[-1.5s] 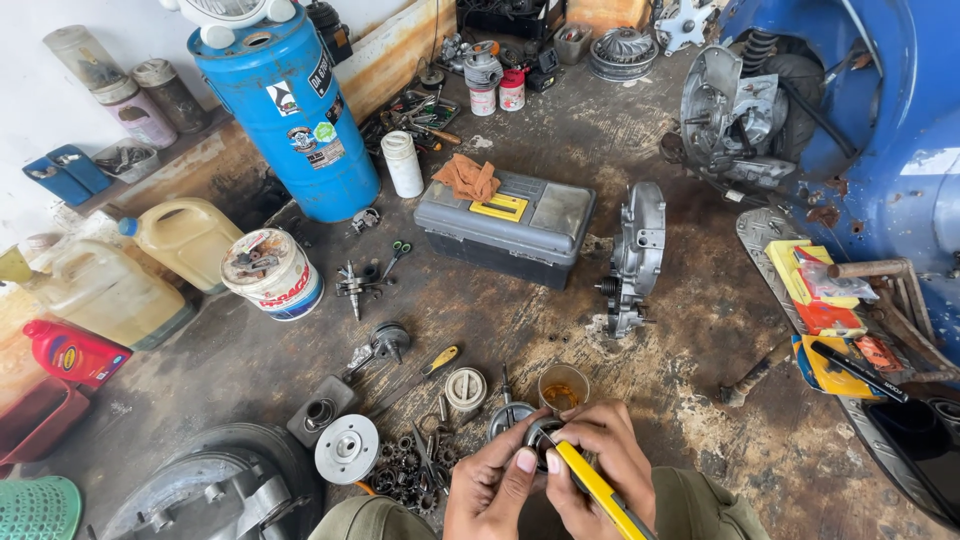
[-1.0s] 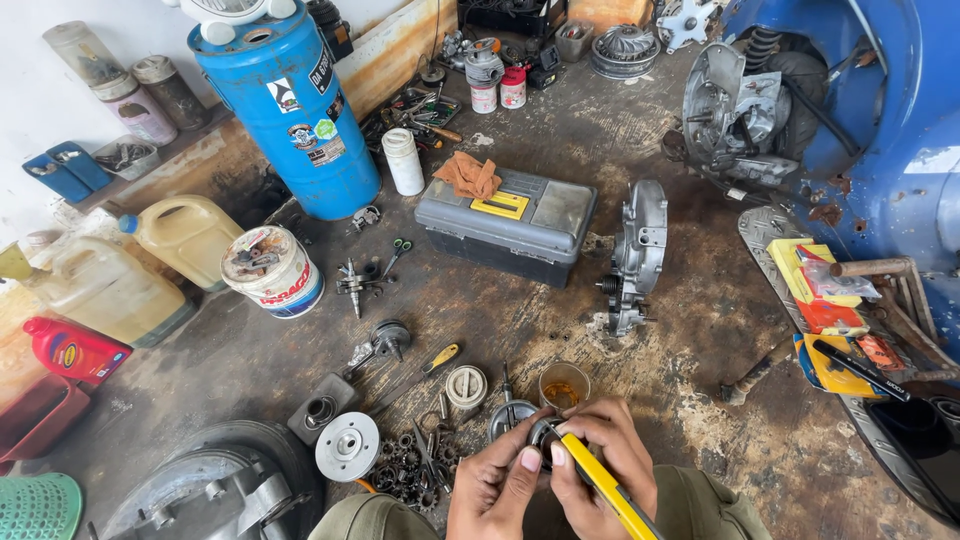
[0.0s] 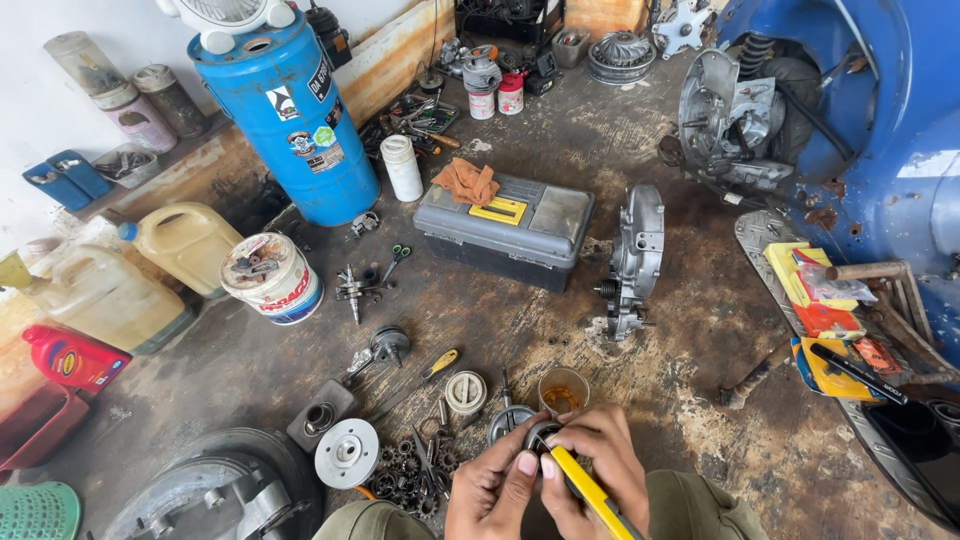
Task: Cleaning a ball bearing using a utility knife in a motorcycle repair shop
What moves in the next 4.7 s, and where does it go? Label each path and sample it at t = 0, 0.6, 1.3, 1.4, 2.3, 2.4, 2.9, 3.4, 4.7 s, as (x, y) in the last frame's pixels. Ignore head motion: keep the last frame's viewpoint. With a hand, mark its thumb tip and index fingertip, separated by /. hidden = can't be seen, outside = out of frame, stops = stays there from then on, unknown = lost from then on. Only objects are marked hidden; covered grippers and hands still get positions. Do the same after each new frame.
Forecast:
steel ball bearing: (545, 440) (545, 441) (531, 433) (531, 432) (520, 434) (521, 436) (511, 429) (520, 434) (534, 435)
yellow utility knife: (590, 492) (593, 492) (628, 483) (630, 483) (630, 490) (631, 489) (653, 486) (676, 484) (655, 491)
left hand: (533, 461)/(543, 422) (531, 461)/(542, 422) (497, 433)/(520, 400) (512, 438)/(525, 399) (533, 441)/(521, 397) (539, 443)/(524, 401) (519, 434)/(484, 389) (526, 437)/(484, 389) (546, 445)/(524, 417)
right hand: (544, 464)/(552, 444) (544, 465)/(552, 441) (574, 449)/(579, 430) (579, 447)/(583, 429) (573, 466)/(580, 442) (576, 462)/(580, 444) (608, 454)/(617, 423) (635, 444)/(643, 420) (610, 449)/(619, 428)

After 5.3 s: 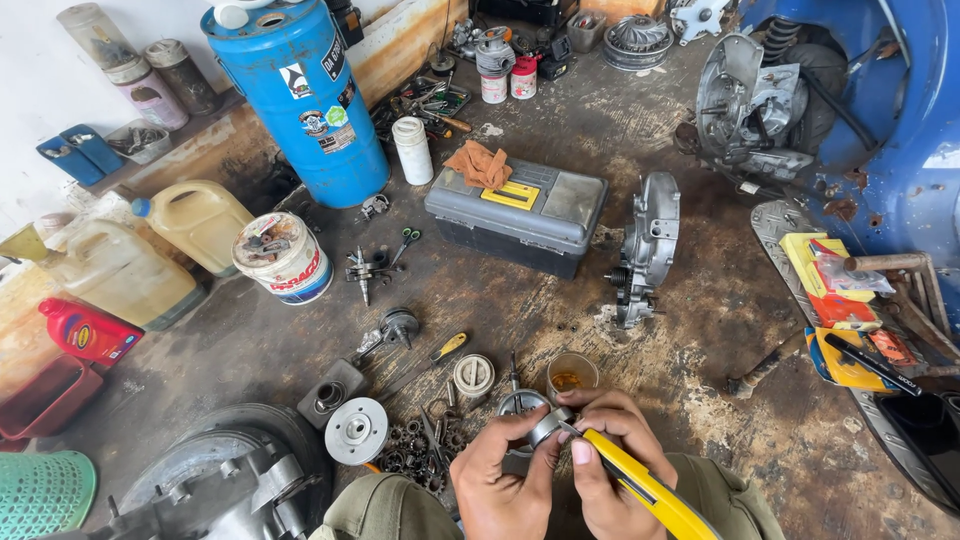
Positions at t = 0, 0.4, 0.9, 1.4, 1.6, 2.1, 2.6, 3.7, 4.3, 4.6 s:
yellow utility knife: (642, 482) (627, 488) (629, 487) (630, 486) (632, 488) (617, 490) stops
right hand: (574, 444)/(575, 433) (564, 459)/(565, 443) (567, 451)/(572, 435) (568, 448)/(572, 437) (569, 448)/(574, 437) (562, 461)/(565, 447) stops

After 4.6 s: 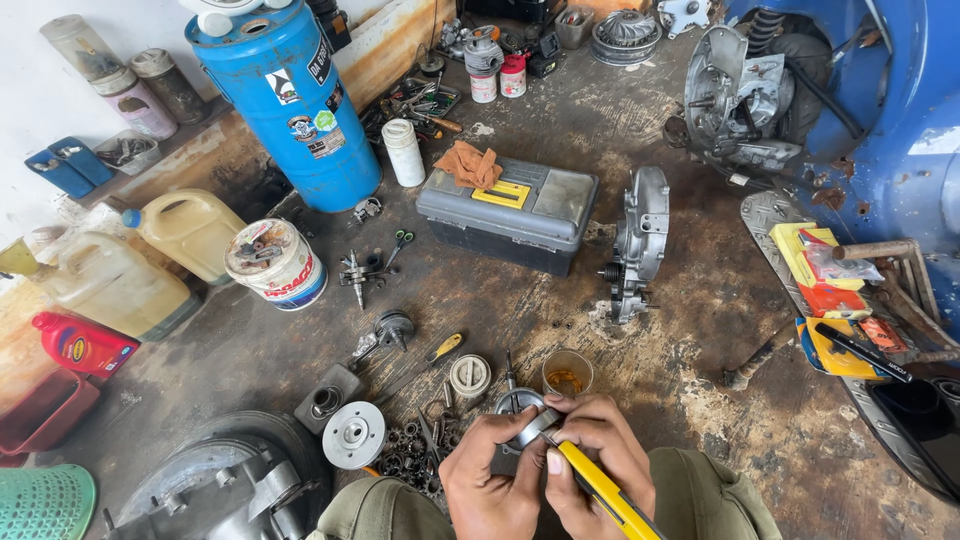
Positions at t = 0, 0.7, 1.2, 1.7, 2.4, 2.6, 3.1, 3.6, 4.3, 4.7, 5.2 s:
steel ball bearing: (537, 428) (537, 427) (537, 428) (536, 426) (537, 424) (537, 427) (521, 423) (514, 417) (510, 419) (531, 418) (535, 421)
yellow utility knife: (605, 488) (606, 485) (597, 489) (609, 484) (643, 475) (644, 474) (641, 474) (631, 457) (587, 472) (607, 473) (674, 468)
left hand: (538, 449)/(533, 424) (540, 447)/(535, 422) (537, 452)/(532, 425) (542, 443)/(534, 420) (551, 437)/(536, 414) (546, 430)/(515, 387) (522, 421)/(507, 388) (517, 413)/(511, 381) (492, 414)/(497, 380) (533, 437)/(521, 420) (533, 439)/(510, 439)
right hand: (549, 458)/(553, 443) (550, 453)/(558, 439) (543, 459)/(547, 445) (549, 448)/(557, 435) (585, 440)/(586, 421) (599, 442)/(602, 431) (597, 443)/(595, 429) (582, 411)/(572, 376) (532, 449)/(536, 416) (563, 431)/(565, 393) (602, 435)/(609, 415)

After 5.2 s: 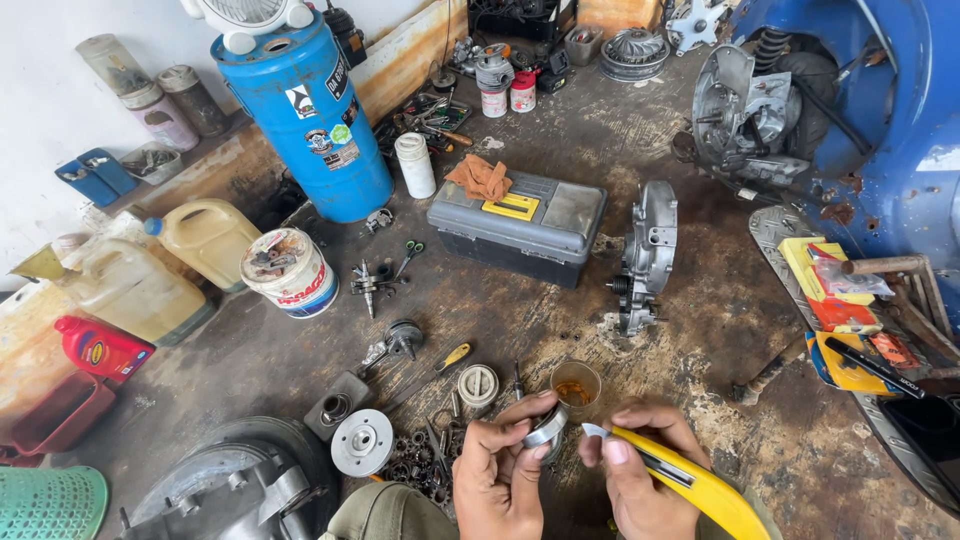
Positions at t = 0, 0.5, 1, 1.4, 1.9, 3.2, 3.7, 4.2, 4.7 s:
steel ball bearing: (546, 428) (552, 429) (550, 432) (550, 435) (554, 441) (543, 423) (523, 422) stops
yellow utility knife: (684, 477) (659, 490) (644, 496) (648, 496) (679, 493) (662, 470) (647, 480) (654, 487) (653, 487)
left hand: (543, 446)/(521, 445) (548, 452)/(527, 453) (551, 448)/(527, 450) (548, 452)/(525, 456) (548, 455)/(530, 464) (567, 452)/(542, 415) (530, 440)/(523, 430) (559, 454)/(511, 411) (545, 477)/(512, 387)
right hand: (612, 443)/(619, 423) (587, 457)/(607, 450) (578, 463)/(603, 454) (582, 463)/(603, 456) (598, 457)/(613, 448) (602, 435)/(615, 422) (586, 446)/(597, 431) (597, 452)/(604, 432) (583, 453)/(594, 433)

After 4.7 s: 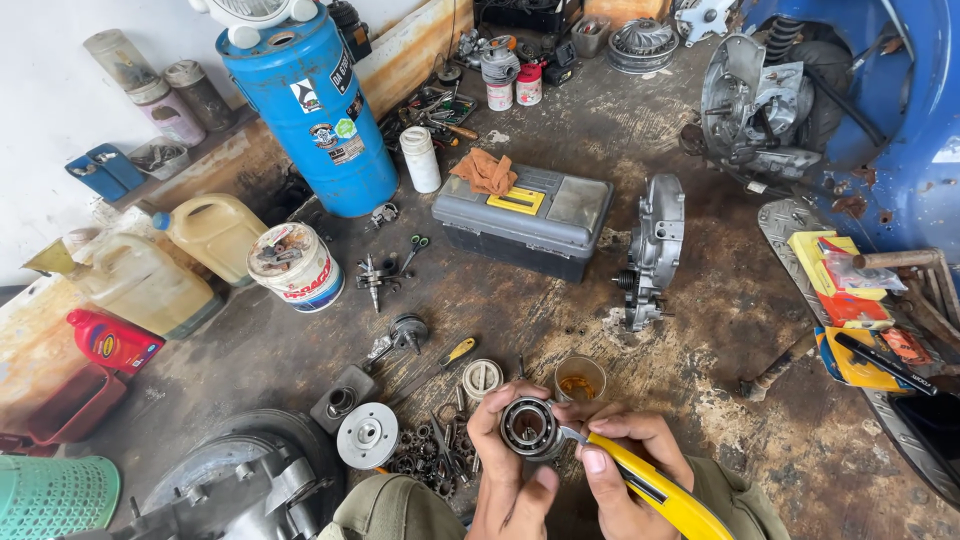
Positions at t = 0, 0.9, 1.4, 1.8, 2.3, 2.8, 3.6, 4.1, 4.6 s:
yellow utility knife: (657, 486) (676, 483) (670, 487) (664, 497) (665, 496) (663, 498) (662, 500) (684, 480) (658, 466)
left hand: (547, 475)/(514, 384) (560, 457)/(524, 382) (554, 466)/(529, 403) (552, 465)/(525, 407) (550, 466)/(526, 409) (549, 466)/(525, 408) (551, 467)/(527, 408) (564, 465)/(536, 395) (584, 460)/(531, 405)
right hand: (586, 451)/(597, 431) (596, 444)/(605, 427) (580, 462)/(595, 441) (579, 476)/(594, 460) (576, 476)/(591, 461) (574, 475)/(586, 459) (578, 473)/(594, 465) (617, 451)/(619, 427) (589, 432)/(595, 400)

